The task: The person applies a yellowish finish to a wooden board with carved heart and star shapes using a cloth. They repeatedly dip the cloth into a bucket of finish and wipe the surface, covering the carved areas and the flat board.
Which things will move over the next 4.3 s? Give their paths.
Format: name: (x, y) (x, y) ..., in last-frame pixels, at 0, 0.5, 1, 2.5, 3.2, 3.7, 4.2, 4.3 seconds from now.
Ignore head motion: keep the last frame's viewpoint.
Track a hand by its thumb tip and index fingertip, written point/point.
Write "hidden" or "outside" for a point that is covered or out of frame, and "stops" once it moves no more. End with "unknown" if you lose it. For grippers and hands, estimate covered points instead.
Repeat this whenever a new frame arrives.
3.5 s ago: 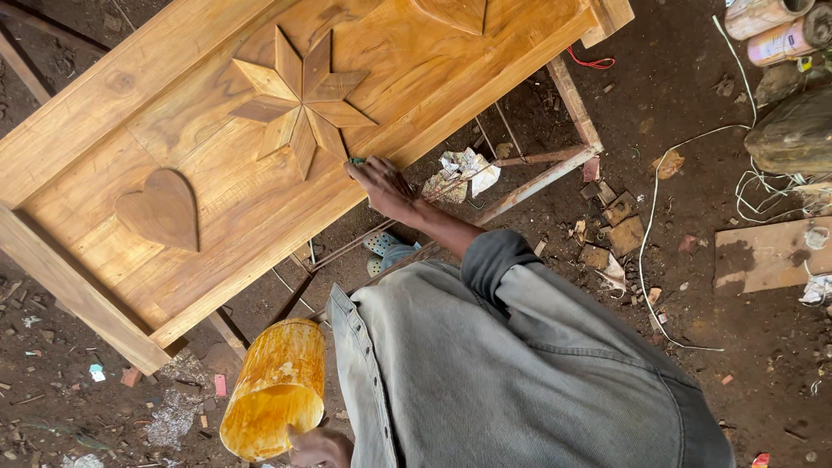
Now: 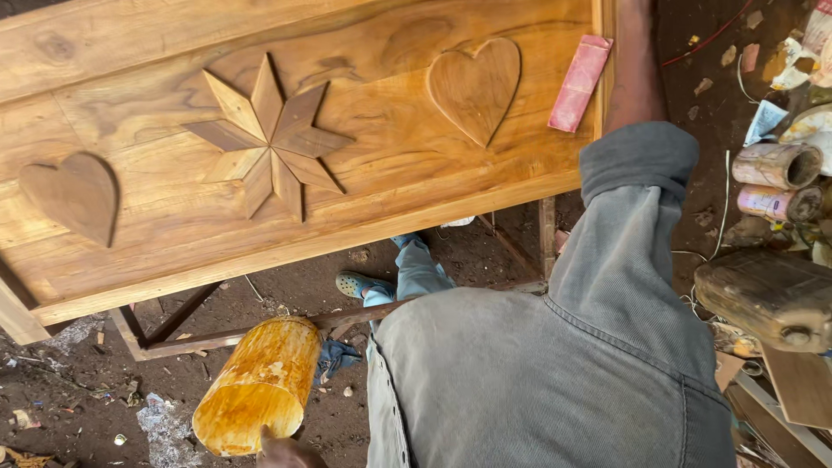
yellow stained plastic bucket: (257, 386) (256, 384) (242, 376) (228, 360) (248, 345) (293, 324) (328, 298) (329, 295)
small green and orange cloth: hidden hidden hidden (535, 290) (476, 242) (311, 341) hidden hidden
pink rectangular sandpaper strip: (580, 83) (580, 83) hidden (548, 264) (551, 274) stops
left hand: (256, 420)/(273, 421) (260, 426)/(274, 428) (247, 418)/(260, 417) (240, 402)/(245, 397) (254, 375)/(263, 370) (281, 349)/(300, 368) (309, 310)/(314, 333) (310, 307)/(312, 330)

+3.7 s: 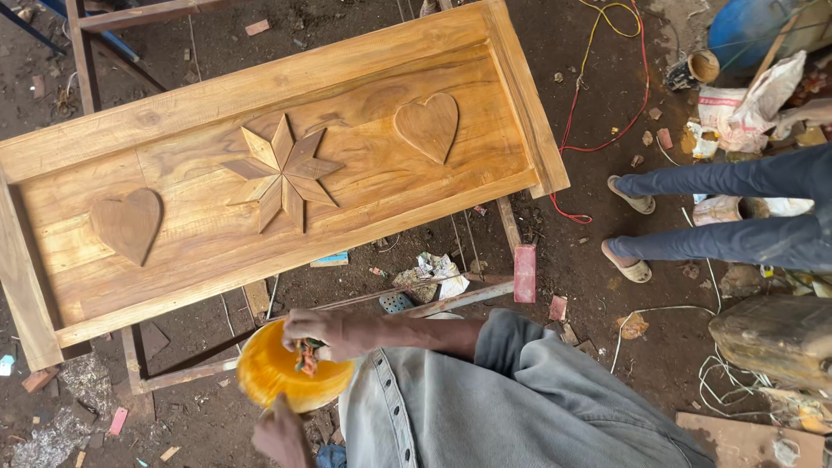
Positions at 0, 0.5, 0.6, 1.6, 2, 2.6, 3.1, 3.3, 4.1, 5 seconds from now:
yellow stained plastic bucket: (291, 368) (326, 333) (327, 329) (329, 329) (328, 329) (330, 328) (344, 335) (348, 331) (375, 319) (371, 314)
small green and orange cloth: (307, 354) hidden hidden (331, 333) (331, 331) (330, 327) (337, 334) (345, 327) (369, 304) (366, 308)
left hand: (277, 395)/(295, 417) (308, 357)/(312, 384) (308, 353)/(310, 380) outside unknown
right hand: (312, 352)/(294, 346) (345, 359)/(342, 350) (336, 365)/(335, 348) (352, 326)/(383, 319) (356, 325)/(383, 331) (355, 323)/(384, 326) (368, 324)/(387, 308) (361, 331)/(347, 325) (372, 330)/(365, 319) (378, 332)/(380, 328)

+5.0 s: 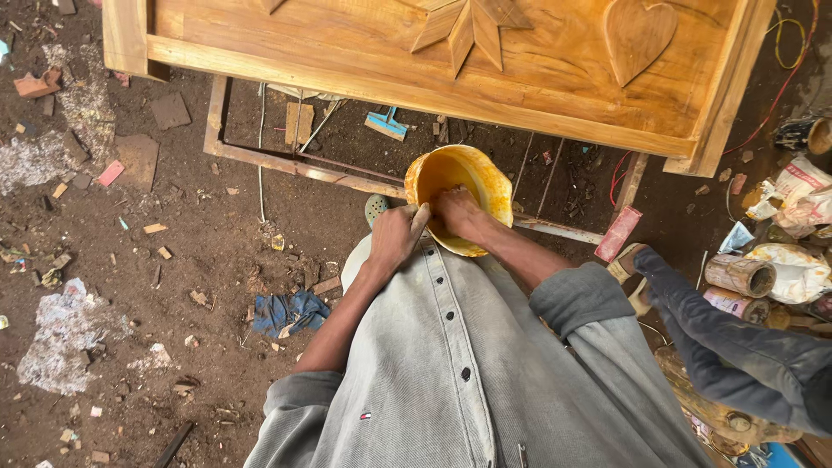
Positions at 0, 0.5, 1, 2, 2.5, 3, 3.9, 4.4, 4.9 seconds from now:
yellow stained plastic bucket: (459, 198) (454, 198) (449, 196) (440, 194) (440, 195) (438, 194) (442, 193) (442, 191) (449, 190)
small green and orange cloth: (439, 190) (441, 191) (456, 185) (445, 190) (442, 196) (439, 202) (446, 185) (450, 200) (472, 199)
left hand: (427, 208)/(416, 227) (423, 207)/(414, 220) (417, 203)/(402, 224) (408, 203)/(400, 224) (407, 203)/(398, 221) (405, 200)/(400, 218) (407, 199)/(400, 219) (408, 199)/(405, 215) (418, 200)/(402, 219)
right hand: (435, 217)/(436, 215) (463, 197)/(445, 174) (469, 195)/(455, 172) (454, 202)/(444, 183) (451, 206)/(439, 194) (450, 212)/(433, 188) (452, 211)/(440, 187) (461, 206)/(448, 195) (487, 201)/(474, 192)

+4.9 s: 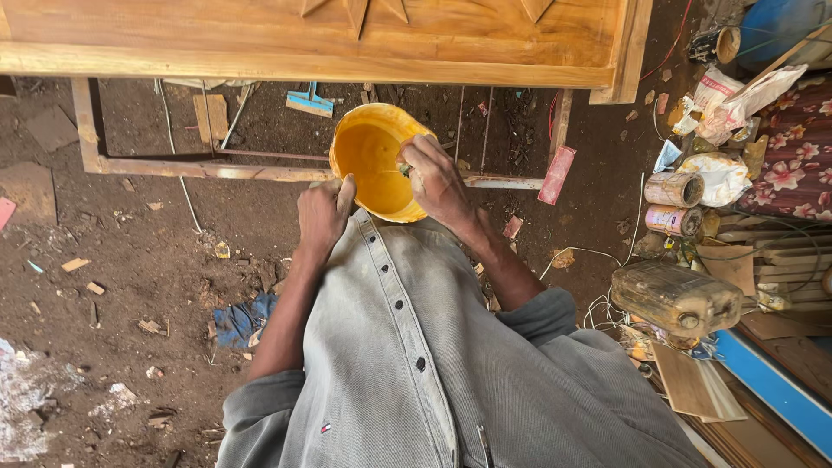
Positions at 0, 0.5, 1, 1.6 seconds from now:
small green and orange cloth: (404, 168) (404, 171) (419, 169) (419, 179)
left hand: (351, 179)/(340, 202) (358, 182)/(347, 203) (378, 173)/(370, 193) (373, 179)/(359, 200)
right hand: (420, 167)/(404, 160) (418, 168)/(405, 162) (431, 166)/(420, 161) (434, 178)/(422, 175)

